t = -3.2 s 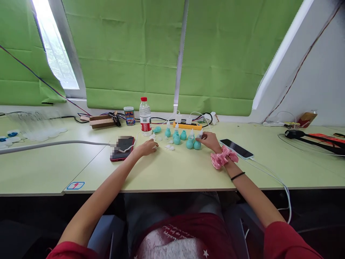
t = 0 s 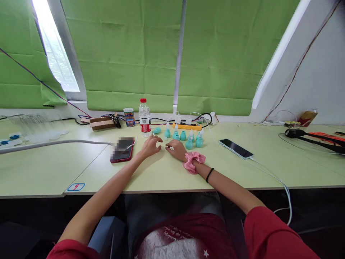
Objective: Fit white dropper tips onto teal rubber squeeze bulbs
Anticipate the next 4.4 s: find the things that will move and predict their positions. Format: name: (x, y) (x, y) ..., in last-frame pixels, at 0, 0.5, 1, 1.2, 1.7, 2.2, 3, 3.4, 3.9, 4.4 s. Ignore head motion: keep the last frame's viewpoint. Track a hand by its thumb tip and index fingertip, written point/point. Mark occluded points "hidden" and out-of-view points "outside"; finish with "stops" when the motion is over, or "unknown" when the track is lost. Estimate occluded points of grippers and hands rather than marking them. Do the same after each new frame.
left hand: (160, 147)/(162, 144) (161, 150)/(165, 147) (162, 150)/(165, 145) (161, 151)/(166, 143) (163, 150)/(165, 147) (164, 149)/(163, 151) (164, 150)/(162, 152) (164, 149)/(162, 151) (163, 149)/(165, 146) (163, 149)/(165, 147)
right hand: (165, 148)/(163, 148) (165, 148)/(163, 148) (179, 152)/(180, 156) (178, 152)/(179, 157) (177, 152)/(176, 155) (167, 148)/(168, 149) (165, 148)/(163, 146) (166, 149)/(162, 145) (167, 149)/(164, 145) (175, 156)/(177, 157)

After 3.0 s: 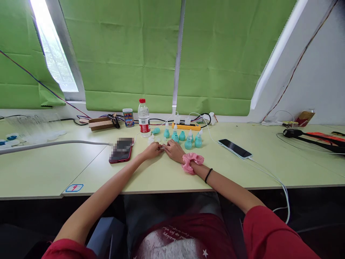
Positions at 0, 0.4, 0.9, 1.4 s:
right hand: (164, 148)/(162, 146) (165, 150)/(161, 145) (166, 150)/(163, 145) (174, 156)/(176, 157)

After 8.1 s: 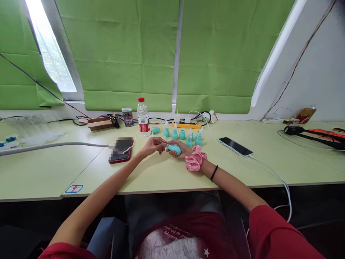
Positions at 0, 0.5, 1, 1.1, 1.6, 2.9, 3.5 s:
teal rubber squeeze bulb: (175, 149) (177, 144) (178, 140) (179, 140) (176, 142) hidden hidden
white dropper tip: (166, 146) (166, 146) (172, 135) (174, 136) (170, 138) (167, 148) (167, 149)
left hand: (167, 145)/(167, 146) (168, 144)/(169, 145) (166, 141)/(168, 137) (171, 149)/(172, 140) (170, 152)/(173, 148) (167, 150)/(167, 148) (168, 151)/(171, 148)

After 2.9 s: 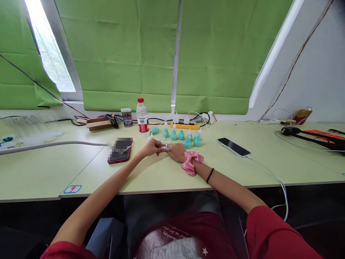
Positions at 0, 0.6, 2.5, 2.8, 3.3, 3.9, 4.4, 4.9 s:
teal rubber squeeze bulb: (181, 135) (181, 135) (181, 135) (181, 135) (178, 131) (172, 124) (174, 145) (174, 143)
left hand: (166, 151)/(166, 149) (167, 151)/(170, 148) (170, 147)/(168, 138) (171, 147)/(169, 138) (171, 146)/(169, 140) (167, 141)/(167, 138) (161, 143)/(165, 142) (163, 144)/(167, 140)
right hand: (166, 150)/(168, 150) (166, 153)/(168, 152) (178, 120)/(176, 115) unknown

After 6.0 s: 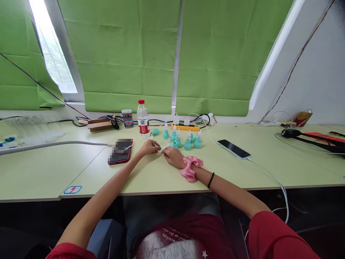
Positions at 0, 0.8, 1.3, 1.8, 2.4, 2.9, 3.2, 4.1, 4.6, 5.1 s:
left hand: (160, 148)/(160, 148) (159, 152)/(162, 149) (162, 152)/(163, 151) (161, 152)/(162, 150) (161, 153)/(163, 151) (162, 155)/(164, 153) (162, 155)/(164, 154) stops

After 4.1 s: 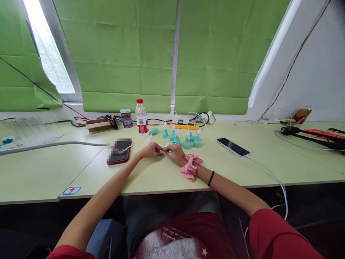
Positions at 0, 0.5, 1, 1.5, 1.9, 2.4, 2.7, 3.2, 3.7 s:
white dropper tip: (163, 152) (162, 151) (163, 151) (163, 151) (164, 148) (164, 145) (162, 143) (162, 142) (163, 145)
left hand: (163, 155)/(163, 154) (163, 154)/(164, 154) (163, 154)/(164, 155) (163, 154)/(163, 154) (163, 150)/(164, 147) (160, 147)/(161, 144) (159, 142)/(160, 140) (159, 141)/(158, 140) (161, 144)/(161, 144)
right hand: (166, 151)/(161, 153) (165, 152)/(162, 154) (165, 153)/(161, 154) (164, 153)/(159, 152) (164, 150)/(161, 147) (167, 144)/(169, 137) (169, 148)/(171, 140) (169, 149)/(169, 142) (167, 149)/(164, 144)

